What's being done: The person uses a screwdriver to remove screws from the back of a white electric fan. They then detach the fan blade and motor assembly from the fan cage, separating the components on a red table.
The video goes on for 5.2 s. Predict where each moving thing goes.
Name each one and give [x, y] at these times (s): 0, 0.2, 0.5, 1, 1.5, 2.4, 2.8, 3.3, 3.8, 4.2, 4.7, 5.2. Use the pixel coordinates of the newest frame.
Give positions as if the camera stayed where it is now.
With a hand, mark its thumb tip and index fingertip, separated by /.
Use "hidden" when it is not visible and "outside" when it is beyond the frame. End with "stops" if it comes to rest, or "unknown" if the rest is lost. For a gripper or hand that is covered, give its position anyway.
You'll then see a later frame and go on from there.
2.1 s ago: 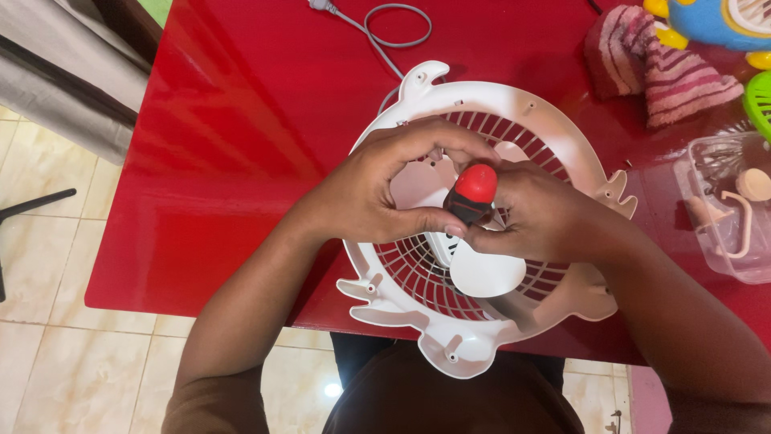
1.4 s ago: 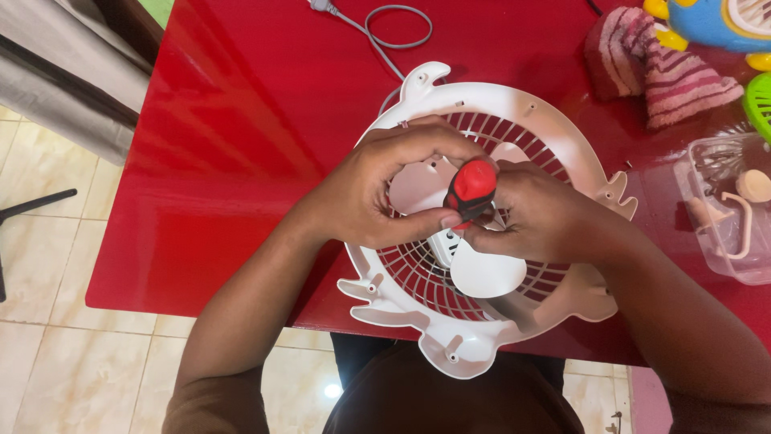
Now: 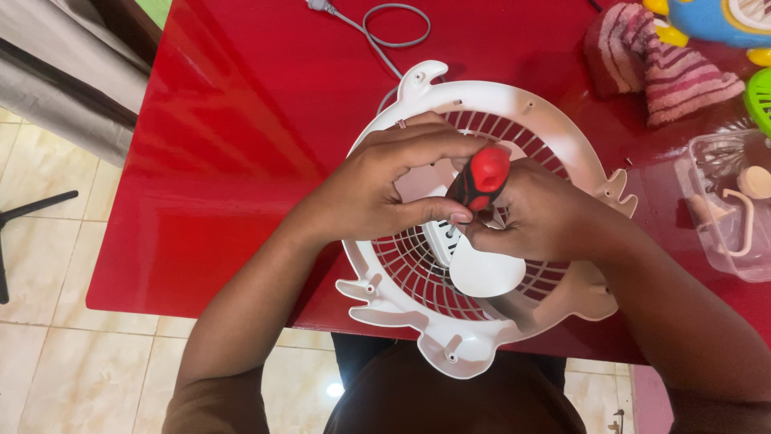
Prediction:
red and black screwdriver: [476, 189] [472, 189] [473, 189] [471, 190] [481, 195] [470, 194] [471, 196] [468, 196] [466, 194] [469, 196] [469, 196] [586, 41]
left hand: [467, 226]/[488, 154] [461, 225]/[487, 159] [465, 222]/[487, 160] [465, 231]/[485, 166] [459, 224]/[486, 165] [460, 229]/[480, 155] [457, 225]/[474, 157] [461, 236]/[469, 154] [458, 230]/[469, 158] [449, 216]/[470, 158] [452, 217]/[467, 162] [439, 178]/[430, 95]
right hand: [472, 239]/[458, 218] [473, 239]/[461, 216] [470, 239]/[457, 217] [459, 235]/[462, 219] [461, 241]/[459, 214] [463, 239]/[462, 217] [469, 241]/[458, 217] [467, 242]/[458, 216] [459, 239]/[458, 211] [468, 239]/[453, 212] [469, 239]/[454, 213] [594, 111]/[579, 107]

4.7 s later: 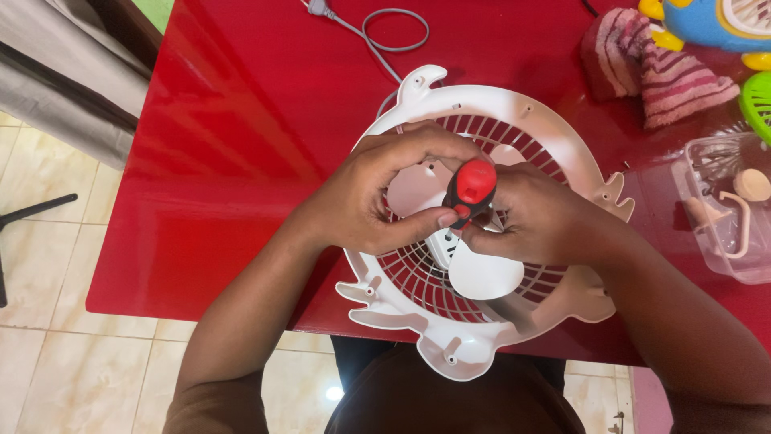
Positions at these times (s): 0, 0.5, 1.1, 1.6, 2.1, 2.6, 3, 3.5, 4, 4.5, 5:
red and black screwdriver: [469, 198] [583, 46] [589, 29] outside outside [584, 197] [453, 303] [516, 367] [564, 68] [487, 78] [481, 72]
white plastic fan cage: [477, 222] [473, 220] [477, 181] [474, 170] [493, 126] [435, 75] [390, 96] [366, 114] [361, 119] [346, 120] [366, 117]
fan blade and motor assembly: [461, 224] [468, 211] [464, 192] [458, 177] [477, 145] [442, 93] [401, 88] [384, 108] [375, 117] [365, 115] [379, 110]
left hand: [451, 218]/[466, 164] [438, 180]/[430, 98] [387, 113]/[376, 101] [426, 129]/[353, 38] [433, 127]/[379, 45] [463, 135]/[435, 102] [445, 127]/[442, 106] [425, 122]/[451, 101] [388, 115]/[426, 88] [358, 118]/[402, 88] [376, 115]/[436, 95]
right hand: [468, 240]/[454, 215] [591, 114]/[577, 110] [574, 118]/[569, 68] [578, 102]/[604, 73] [634, 68]/[667, 40] [576, 114]/[593, 138] [470, 190]/[508, 228] [429, 281]/[467, 254] [534, 62]/[543, 91] [514, 105]/[528, 115] [498, 86]/[486, 111]

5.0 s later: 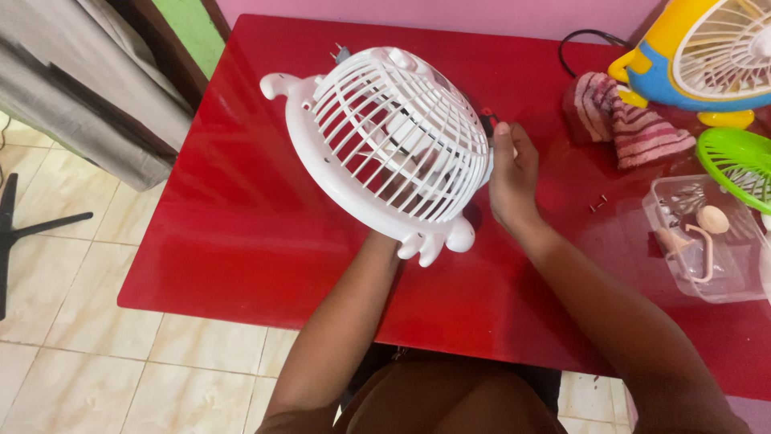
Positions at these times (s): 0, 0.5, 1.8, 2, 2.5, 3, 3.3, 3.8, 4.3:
white plastic fan cage: [392, 147] [440, 117] [427, 121] [423, 124] [434, 128] [434, 128] [434, 128] [434, 128] [449, 132]
fan blade and motor assembly: [404, 142] [417, 146] [385, 139] [384, 136] [392, 134] [404, 134] [414, 132] [415, 130] [410, 134]
left hand: [403, 145]/[453, 134] [432, 160]/[437, 136] [376, 151]/[391, 121] [374, 149]/[392, 124] [382, 142]/[400, 115] [411, 154]/[408, 117] [395, 150]/[412, 125] [411, 143]/[421, 130] [416, 153]/[415, 127]
right hand: [500, 133]/[489, 153] [516, 127]/[504, 134] [506, 134]/[487, 139] [502, 138]/[485, 147] [591, 107]/[590, 112] [410, 170]/[442, 125] [420, 158]/[448, 129] [431, 156]/[464, 130] [426, 179]/[451, 143]

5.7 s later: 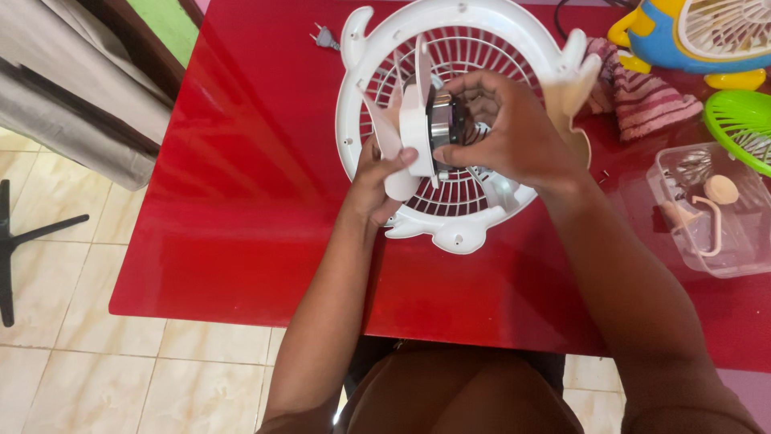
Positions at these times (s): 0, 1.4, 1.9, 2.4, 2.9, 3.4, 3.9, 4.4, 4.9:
white plastic fan cage: [455, 121] [473, 128] [473, 128] [473, 128] [473, 128] [473, 150] [473, 159] stops
fan blade and motor assembly: [422, 123] [425, 125] [427, 120] [430, 119] [437, 128] [443, 140] [449, 171] [446, 162] [460, 152]
left hand: [411, 152]/[421, 123] [441, 154]/[404, 96] [436, 147]/[377, 97] [434, 144]/[382, 113] [349, 92]/[330, 61] [372, 167]/[364, 129] [411, 136]/[400, 75] [449, 179]/[440, 122] [394, 109]/[400, 88]
right hand: [438, 159]/[442, 97] [443, 146]/[458, 92] [440, 147]/[466, 93] [440, 145]/[467, 89] [453, 152]/[458, 91] [466, 157]/[457, 103] [472, 184]/[438, 124] [468, 174]/[459, 101] [490, 157]/[443, 107]

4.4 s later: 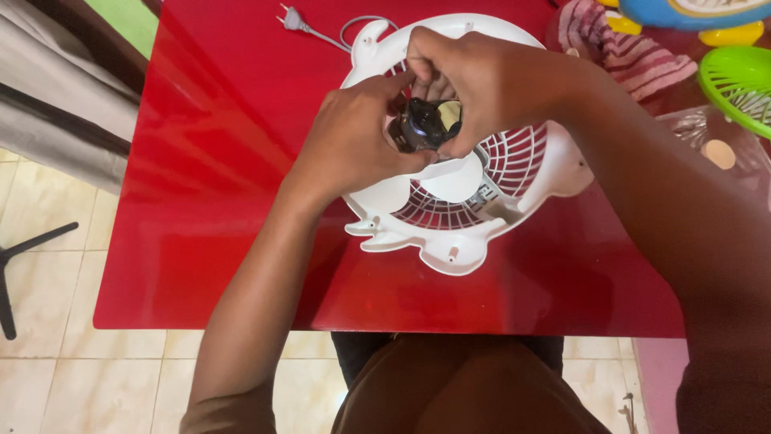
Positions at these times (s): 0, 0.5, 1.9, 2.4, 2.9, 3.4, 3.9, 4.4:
fan blade and motor assembly: [422, 147] [436, 134] [440, 172] [442, 172] [440, 175] [432, 164] [419, 111] [427, 84]
left hand: [426, 165]/[412, 104] [361, 94]/[365, 70] [408, 203]/[414, 144] [409, 197]/[413, 148] [412, 208]/[422, 98] [408, 158]/[433, 81] [416, 152]/[389, 56] [394, 146]/[420, 25]
right hand: [446, 157]/[429, 79] [468, 137]/[413, 87] [492, 180]/[423, 133] [499, 175]/[425, 132] [491, 180]/[418, 139] [475, 173]/[402, 124] [439, 109]/[446, 76] [446, 40]/[435, 48]

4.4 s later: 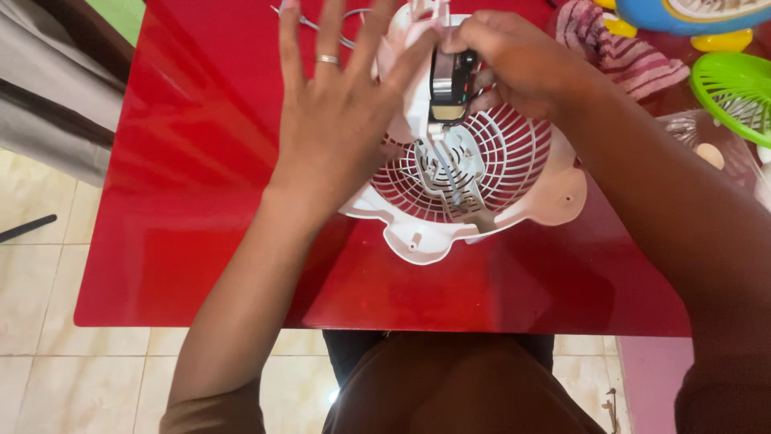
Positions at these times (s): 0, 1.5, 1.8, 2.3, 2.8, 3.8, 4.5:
fan blade and motor assembly: [431, 82] [434, 87] [432, 83] [435, 76] [442, 86] [423, 112] [405, 131]
left hand: [396, 144]/[428, 21] [396, 111]/[428, 71] [400, 81]/[436, 69] [418, 99]/[445, 91] [375, 129]/[317, 57] [394, 152]/[383, 135] [385, 167]/[379, 180]
right hand: [452, 38]/[439, 46] [468, 46]/[444, 65] [470, 43]/[454, 63] [482, 78]/[453, 57] [487, 61]/[453, 51] [464, 90]/[418, 75] [448, 122]/[419, 89]

